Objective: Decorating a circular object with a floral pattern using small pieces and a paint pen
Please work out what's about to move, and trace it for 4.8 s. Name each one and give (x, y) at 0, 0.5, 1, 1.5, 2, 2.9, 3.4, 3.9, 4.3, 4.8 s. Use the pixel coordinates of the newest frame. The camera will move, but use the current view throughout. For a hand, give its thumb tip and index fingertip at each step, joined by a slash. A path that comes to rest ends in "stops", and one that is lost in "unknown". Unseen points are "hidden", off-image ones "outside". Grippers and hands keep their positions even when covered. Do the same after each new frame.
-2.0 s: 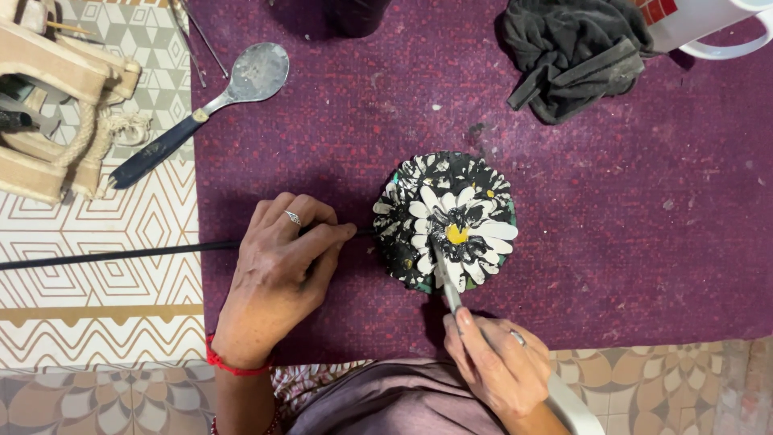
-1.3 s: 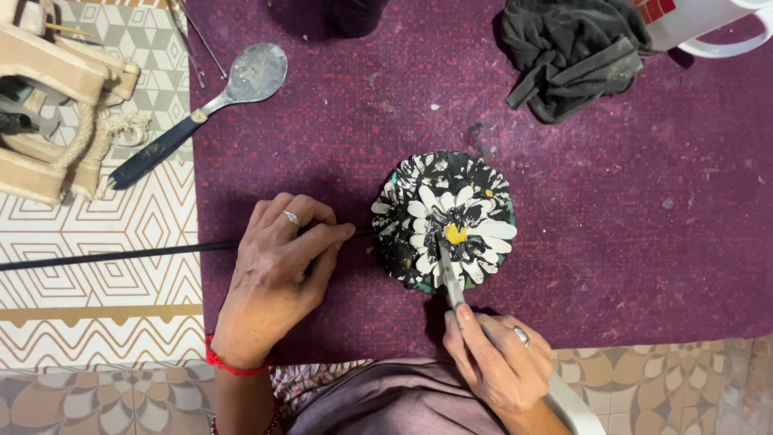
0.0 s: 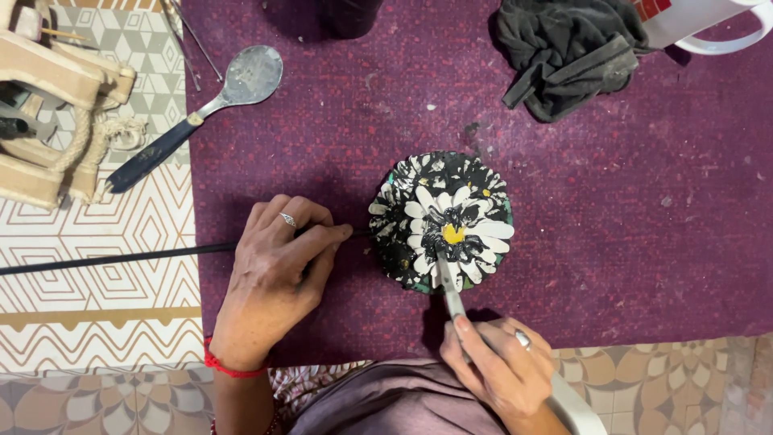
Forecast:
metal tweezers: (451, 292) (456, 296) (465, 306) (468, 323) (466, 307) (508, 288) (505, 291) (495, 284) stops
right hand: (448, 323)/(459, 321) (455, 324)/(464, 325) (460, 326)/(473, 331) (465, 335)/(474, 344) (462, 330)/(471, 333) (513, 316)/(531, 318) (507, 310)/(522, 323) (496, 308)/(511, 312) stops

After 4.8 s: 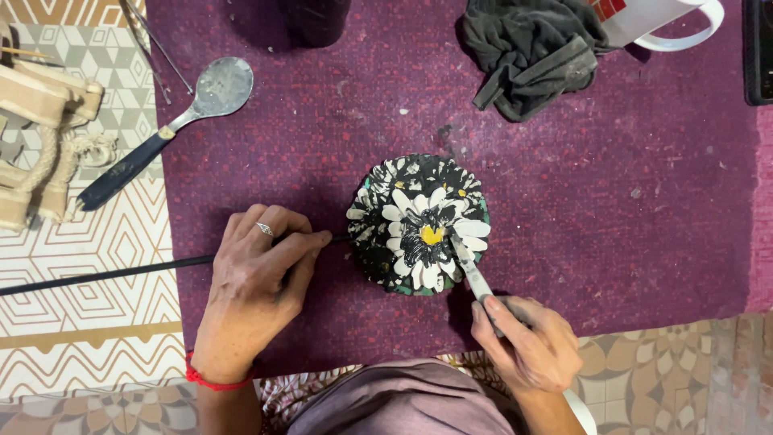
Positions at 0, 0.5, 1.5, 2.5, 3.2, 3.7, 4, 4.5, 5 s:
metal tweezers: (475, 278) (480, 276) (479, 276) (485, 250) (477, 263) (474, 277) (472, 267) (478, 274) (475, 273)
right hand: (480, 302)/(493, 304) (484, 300)/(499, 302) (480, 302)/(493, 307) (498, 268)/(506, 263) (485, 279)/(493, 273) (478, 298)/(484, 296) (478, 288)/(485, 282) (483, 297)/(492, 294) (486, 295)/(491, 290)

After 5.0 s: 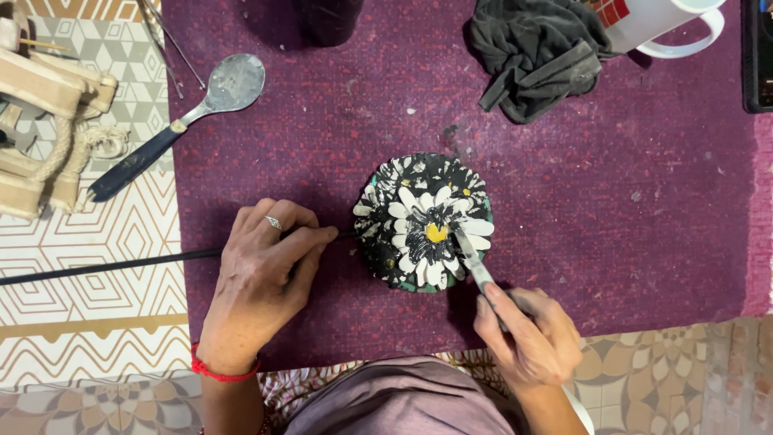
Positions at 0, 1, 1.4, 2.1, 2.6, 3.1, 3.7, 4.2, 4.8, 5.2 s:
metal tweezers: (478, 271) (483, 46) (430, 88) (416, 96) stops
long wooden skewer: (40, 43) hidden hidden hidden hidden hidden (191, 70) (565, 213) (573, 192) (579, 127)
left hand: (320, 240)/(333, 239) (311, 246)/(333, 240) (314, 244)/(330, 221) (307, 244)/(331, 228) (299, 244)/(328, 210) (104, 164)/(57, 153) outside (318, 249)/(350, 231) (501, 408)/(469, 323) (330, 240)/(330, 209)
right hand: (488, 293)/(494, 288) (494, 85)/(493, 47) (464, 97)/(462, 81) (542, 68)/(569, 42) (503, 78)/(509, 53) (163, 100)/(155, 97) (227, 85)/(242, 83) (581, 197)/(593, 176) (534, 158)/(534, 130) (488, 139)/(498, 134)

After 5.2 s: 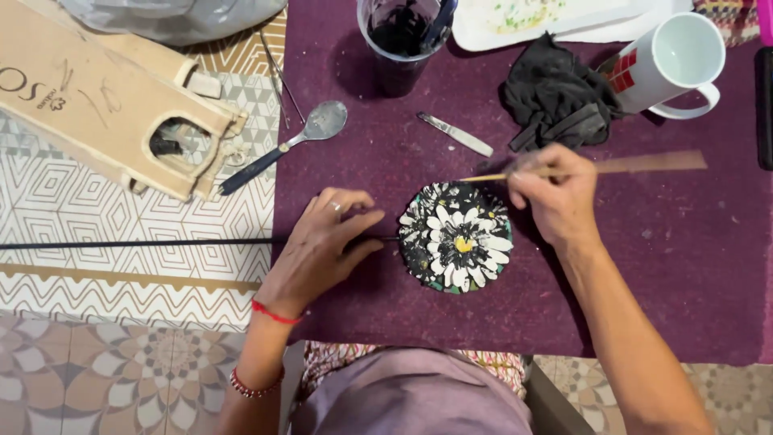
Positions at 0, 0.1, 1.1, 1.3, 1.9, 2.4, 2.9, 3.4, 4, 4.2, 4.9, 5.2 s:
long wooden skewer: (582, 168) (600, 188) (589, 327) (585, 328) (585, 331) (584, 331) (586, 332) (590, 334) (585, 331) stops
left hand: (380, 238)/(383, 214) (374, 240)/(377, 224) (384, 234)/(389, 236) stops
right hand: (513, 173)/(522, 169) (521, 186)/(537, 187) (505, 293)/(522, 300) (501, 291)/(519, 296) (498, 294)/(514, 300) (497, 296)/(514, 304) (501, 298)/(519, 306) (502, 299)/(522, 306) (502, 297)/(520, 303) stops

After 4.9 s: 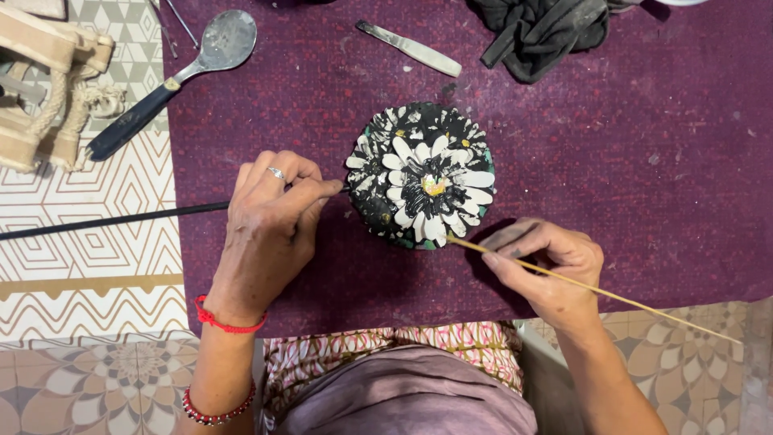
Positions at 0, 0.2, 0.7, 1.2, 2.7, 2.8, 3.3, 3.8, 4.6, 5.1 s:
long wooden skewer: (593, 289) (592, 287) (589, 287) (597, 291) (597, 290) (594, 288) (594, 290) (605, 299) (600, 293) (599, 293)

